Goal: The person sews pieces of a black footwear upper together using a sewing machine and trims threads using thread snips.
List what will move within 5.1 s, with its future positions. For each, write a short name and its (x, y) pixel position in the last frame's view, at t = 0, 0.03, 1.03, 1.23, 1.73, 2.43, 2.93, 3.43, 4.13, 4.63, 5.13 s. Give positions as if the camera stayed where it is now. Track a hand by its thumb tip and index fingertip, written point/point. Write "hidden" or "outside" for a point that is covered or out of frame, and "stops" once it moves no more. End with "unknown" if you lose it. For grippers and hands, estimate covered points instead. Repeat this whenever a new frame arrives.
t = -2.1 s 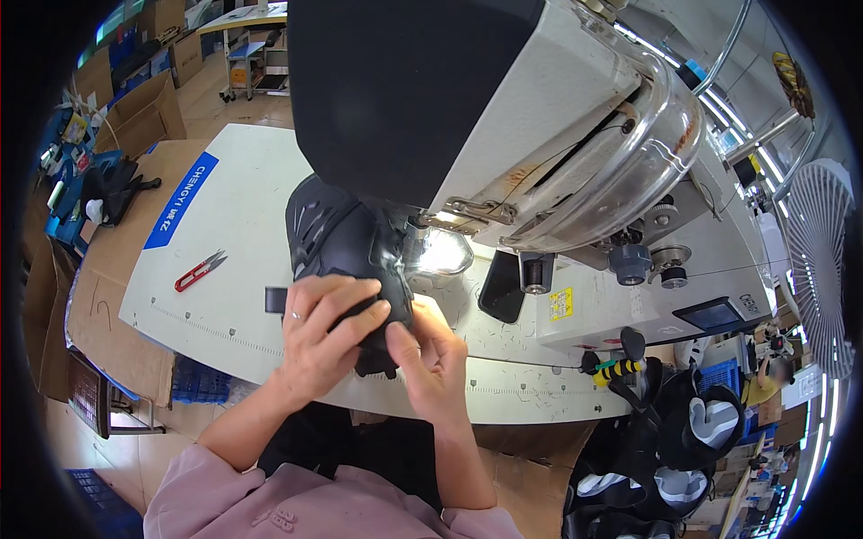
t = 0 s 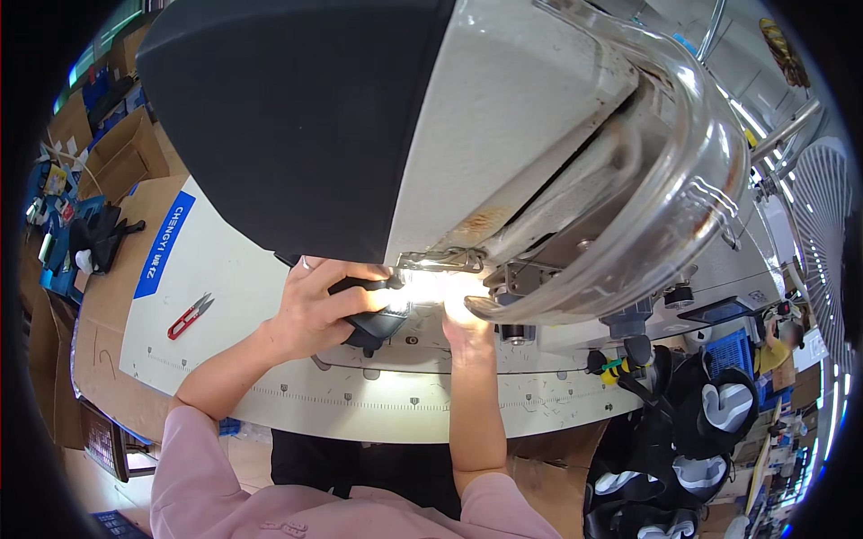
black footwear upper: (367, 307) (367, 308) (367, 309) (369, 308) (258, 239) (302, 408) (348, 381) (347, 374) (343, 377) (351, 365) (349, 353)
left hand: (351, 306)/(373, 305) (351, 305)/(372, 305) (348, 300)/(378, 286) (353, 298)/(381, 282) (206, 160)/(205, 140) (259, 328)/(303, 299) (373, 262)/(374, 264) (375, 267)/(371, 244) (366, 271)/(367, 251) (356, 261)/(361, 247) (304, 236)/(308, 222)
right hand: (454, 281)/(455, 272) (454, 282)/(455, 273) (466, 282)/(464, 262) (458, 280)/(460, 262) (318, 327)/(314, 310) (352, 366)/(358, 369) (406, 334)/(405, 343) (397, 334)/(404, 334) (399, 336)/(403, 339) (414, 322)/(416, 316) (413, 312)/(412, 309)

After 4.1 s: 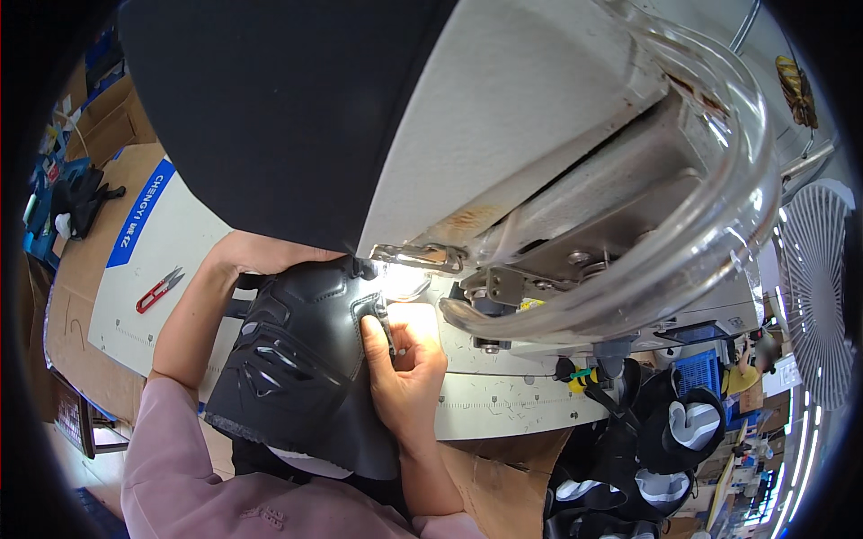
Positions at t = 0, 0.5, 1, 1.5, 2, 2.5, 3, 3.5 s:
black footwear upper: (307, 367) (316, 354) (315, 342) (364, 425) (401, 425) (409, 429) (399, 436) (396, 452)
red thread snips: (159, 290) (159, 290) (159, 290) (164, 307) (258, 445) (253, 427) (297, 352) (285, 347)
left hand: (339, 258)/(343, 237) (331, 246)/(337, 232) (280, 216)/(286, 202) (158, 309)/(164, 302) (265, 456)/(256, 434) (262, 424)/(259, 405) (305, 361)/(303, 343) (300, 348)/(289, 353)
right hand: (368, 329)/(372, 332) (385, 314)/(387, 308) (384, 304)/(383, 301) (341, 470)/(349, 440) (358, 478)/(352, 467) (370, 488)/(365, 477) (380, 518)/(376, 515) (380, 532)/(371, 526)

